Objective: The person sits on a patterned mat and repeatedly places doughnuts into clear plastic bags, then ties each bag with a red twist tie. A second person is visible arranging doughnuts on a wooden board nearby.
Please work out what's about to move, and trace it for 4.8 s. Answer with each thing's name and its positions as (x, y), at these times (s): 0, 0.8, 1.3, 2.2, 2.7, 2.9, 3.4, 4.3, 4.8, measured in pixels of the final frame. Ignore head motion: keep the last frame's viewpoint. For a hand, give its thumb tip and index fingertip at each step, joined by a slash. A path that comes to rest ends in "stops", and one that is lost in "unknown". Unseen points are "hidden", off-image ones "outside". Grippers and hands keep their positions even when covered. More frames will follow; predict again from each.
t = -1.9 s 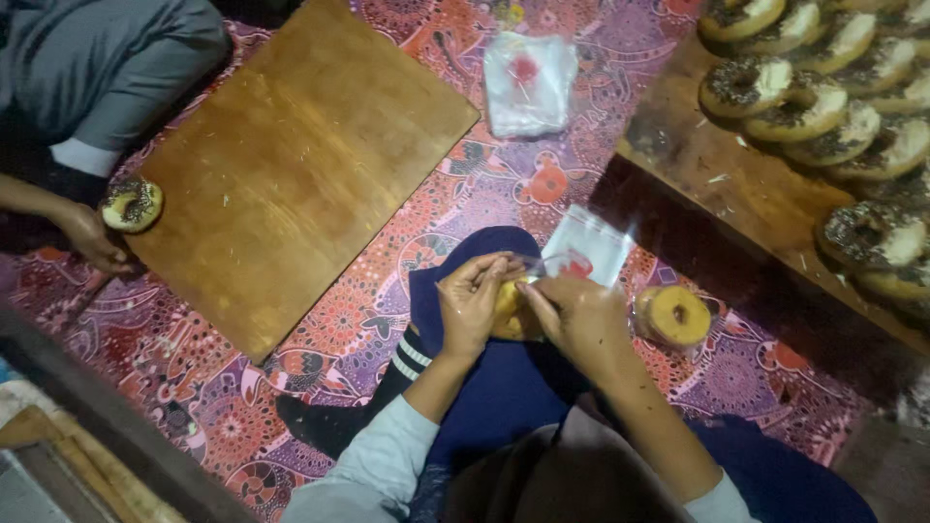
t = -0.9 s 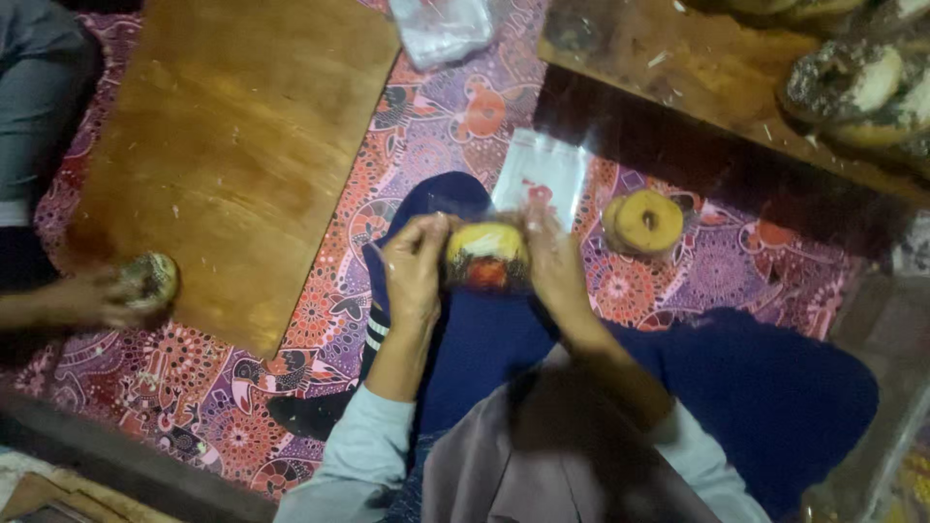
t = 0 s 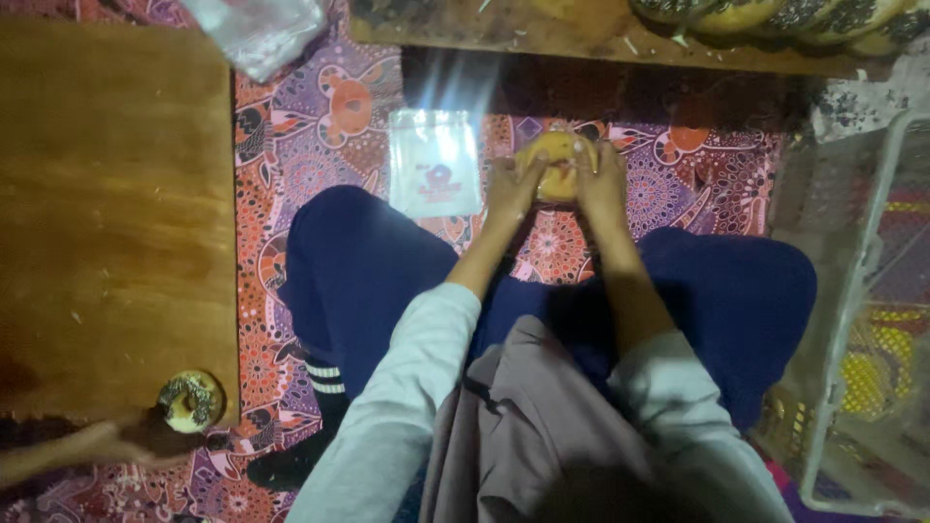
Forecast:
doughnut in a clear bag: (555, 163) (743, 236) (838, 391) (836, 412) (836, 412) (836, 412) (836, 412) hidden hidden
small stack of bagged doughnuts: (555, 177) (735, 256) (863, 394) (878, 406) (878, 406) (878, 406) (878, 406) hidden hidden
chocolate sprinkle and cream doughnut: (674, 7) (674, 7) (674, 7) (674, 7) (674, 7) outside (523, 92) (397, 238) (351, 311)
clear plastic bag with red logo: (434, 163) (434, 163) (422, 163) (526, 157) (522, 103) (508, 95) (511, 81) (409, 233) (369, 298)
left hand: (544, 154)/(517, 158) (606, 219)/(602, 189) (410, 147)/(407, 121) (494, 146)/(496, 125) (486, 79)/(478, 67) (448, 60)/(463, 54) (418, 82)/(463, 35) (364, 246)/(368, 230) (350, 273)/(350, 260)
right hand: (577, 145)/(587, 149) (750, 281)/(794, 219) (843, 348)/(858, 330) (541, 173)/(532, 141) (592, 84)/(626, 52) (648, 53)/outside (504, 148)/(562, 72) (429, 247)/(423, 203) (343, 267)/(319, 243)

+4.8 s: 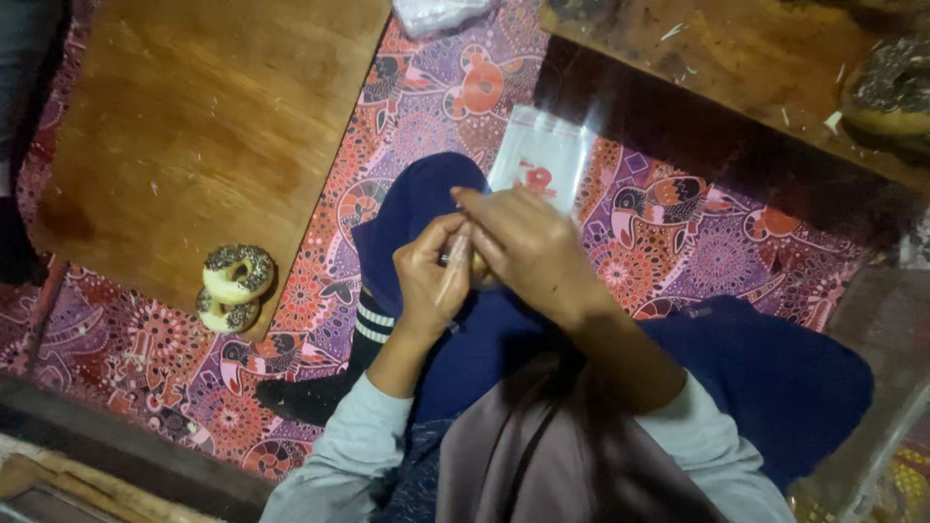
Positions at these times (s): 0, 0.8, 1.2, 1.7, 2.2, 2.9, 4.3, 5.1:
chocolate sprinkle and cream doughnut: (478, 261) (492, 264) (483, 291) (475, 281) (476, 268) (496, 248) (644, 221) (644, 221)
clear plastic bag with red logo: (478, 259) (489, 260) (480, 292) (477, 282) (480, 270) (493, 251) (644, 221) (644, 221)
clear plastic bag with red logo: (541, 163) (541, 163) (541, 163) (541, 163) (541, 163) (541, 163) (614, 92) (492, 23)
left hand: (465, 229)/(468, 218) (457, 226)/(469, 230) (433, 268)/(437, 278) (439, 298)/(439, 310) (436, 294)/(440, 303) (459, 275)/(457, 274) (587, 114)/(554, 55) (458, 3)/outside
right hand: (478, 219)/(468, 189) (530, 230)/(503, 229) (524, 288)/(528, 297) (507, 304)/(516, 267) (587, 218)/(597, 198) (546, 222)/(565, 188) (598, 126)/(622, 57) (623, 76)/outside

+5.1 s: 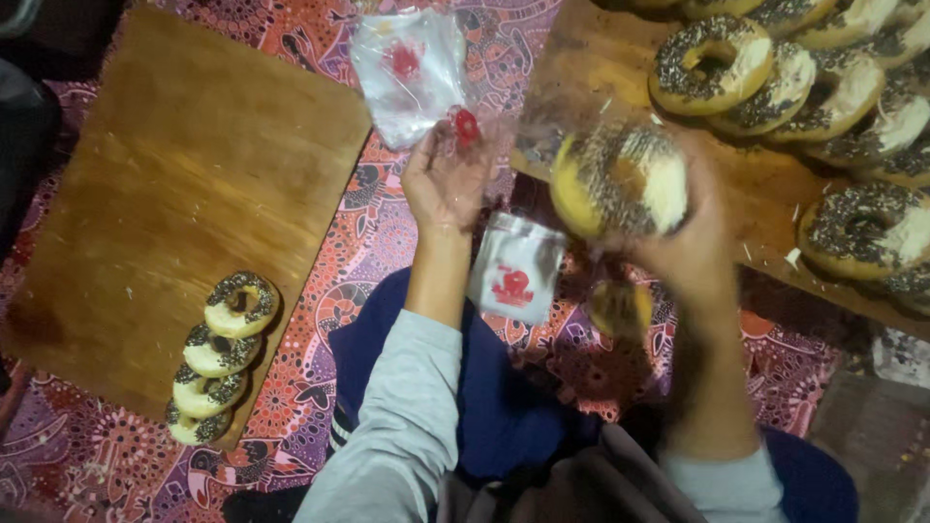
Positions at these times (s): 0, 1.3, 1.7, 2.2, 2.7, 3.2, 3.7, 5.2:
chocolate sprinkle and cream doughnut: (619, 182) (427, 408) (430, 417) (453, 399) (447, 396) (453, 384) (641, 312) (628, 329)
clear plastic bag with red logo: (465, 148) (432, 395) (430, 412) (454, 394) (447, 394) (454, 383) (639, 313) (628, 330)
clear plastic bag with red logo: (517, 269) (517, 269) (517, 269) (517, 269) (517, 269) (517, 269) (532, 274) (560, 299)
left hand: (431, 134)/(441, 128) (396, 373)/(406, 358) (411, 387)/(416, 375) (377, 370)/(396, 341) (391, 388)/(399, 394) (415, 413)/(411, 435) (535, 260)/(532, 233) (577, 322)/(589, 303)
right hand: (584, 239)/(638, 124) (434, 415)/(444, 408) (427, 384)/(412, 360) (483, 382)/(466, 357) (486, 366)/(489, 379) (515, 392)/(513, 386) (663, 311)/(661, 296) (581, 325)/(579, 305)

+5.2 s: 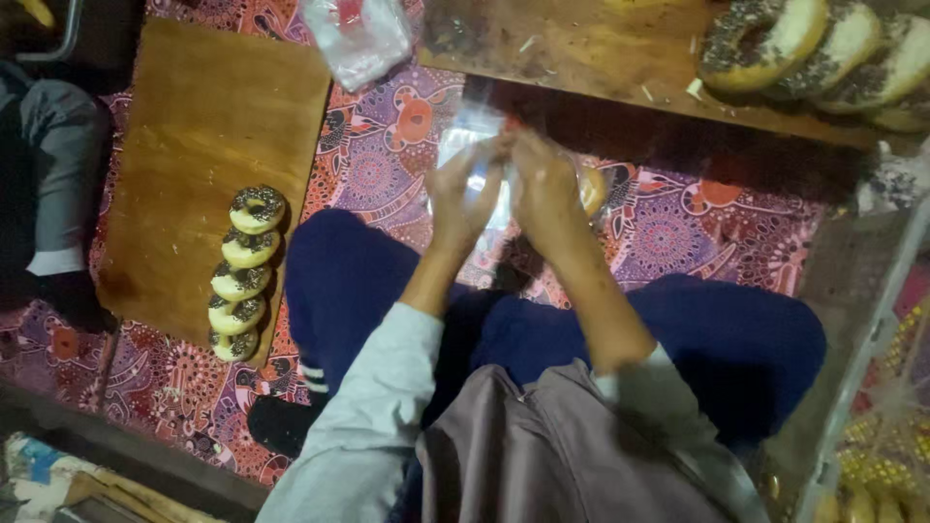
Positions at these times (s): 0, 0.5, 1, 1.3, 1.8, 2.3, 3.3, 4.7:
chocolate sprinkle and cream doughnut: outside outside outside outside outside (489, 56) (352, 277) (389, 321)
clear plastic bag with red logo: (494, 153) (553, 153) (573, 174) (567, 155) (453, 24) (483, 42) (361, 266) (395, 317)
left hand: (501, 163)/(505, 137) (410, 274)/(401, 274) (497, 219)/(494, 186) (524, 133)/(518, 95) (429, 8)/outside (414, 35)/outside (349, 244)/(359, 236) (387, 274)/(391, 283)
right hand: (511, 170)/(502, 146) (545, 174)/(555, 126) (556, 197)/(569, 148) (533, 197)/(528, 155) outside (476, 105)/(536, 22) (366, 267)/(362, 255) (454, 308)/(450, 292)

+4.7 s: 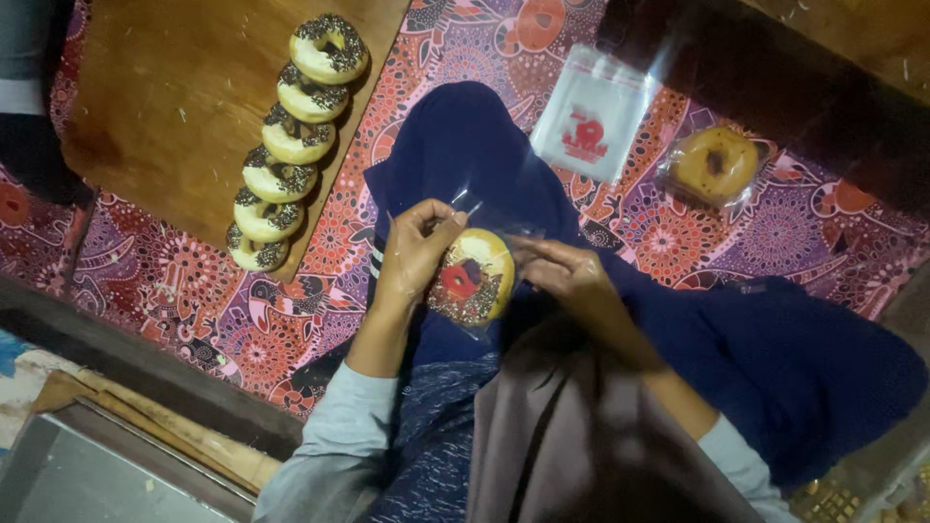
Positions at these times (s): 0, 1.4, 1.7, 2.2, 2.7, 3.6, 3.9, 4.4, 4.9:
chocolate sprinkle and cream doughnut: hidden hidden hidden (702, 174) (914, 372) hidden hidden hidden hidden
clear plastic bag with red logo: hidden hidden hidden (702, 174) (914, 372) hidden hidden hidden hidden
chocolate sprinkle and cream doughnut: (715, 163) (715, 163) (712, 165) (707, 169) (920, 363) hidden hidden hidden hidden
clear plastic bag with red logo: (715, 166) (715, 166) (711, 167) (707, 169) (919, 363) hidden hidden hidden hidden
chocolate sprinkle and cream doughnut: (471, 276) (537, 215) (738, 169) (730, 160) outside (921, 473) stops
clear plastic bag with red logo: (474, 272) (536, 214) (740, 170) (734, 159) outside (921, 473) stops
clear plastic bag with red logo: (594, 113) (594, 113) (594, 113) (594, 113) (594, 113) (651, 131) (764, 125) (886, 150) (822, 34)
left hand: (464, 216)/(464, 227) (511, 237)/(496, 240) (653, 168)/(658, 141) (692, 144)/(682, 138) (743, 178)/(734, 159) (662, 164)/(670, 146) (736, 105)/(743, 75) (842, 106)/(846, 61) outside
right hand: (531, 270)/(520, 249) (562, 196)/(553, 187) (745, 169)/(735, 155) (771, 163)/(769, 150) (880, 372)/(889, 348) (773, 181)/(814, 157) (776, 163)/(810, 134) (817, 181)/(877, 124) outside

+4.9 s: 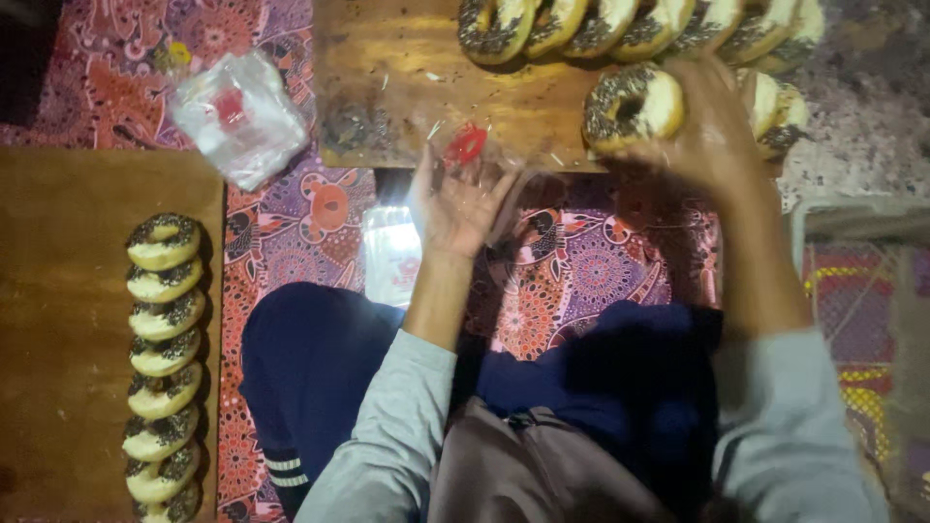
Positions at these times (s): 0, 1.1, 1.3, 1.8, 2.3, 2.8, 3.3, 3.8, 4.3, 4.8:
chocolate sprinkle and cream doughnut: (634, 109) (434, 213) (364, 290) (296, 444) (297, 433) (331, 399) (303, 381) (307, 365) (359, 330) (501, 257)
clear plastic bag with red logo: (472, 171) (430, 226) (362, 299) (294, 433) (292, 428) (329, 396) (301, 380) (305, 365) (356, 332) (498, 259)
left hand: (424, 152)/(452, 134) (463, 293)/(449, 262) (401, 343)/(384, 314) (268, 397)/(276, 383) (258, 410)/(265, 395) (274, 386)/(303, 371) (263, 385)/(275, 387) (294, 404)/(301, 419) (339, 371)/(337, 379) (403, 246)/(401, 236)
right hand: (615, 167)/(665, 64) (434, 246)/(460, 180) (397, 314)/(390, 247) (275, 430)/(263, 419) (385, 334)/(378, 312) (355, 350)/(339, 351) (338, 350)/(345, 356) (362, 345)/(372, 343) (421, 284)/(420, 265) (514, 234)/(538, 216)

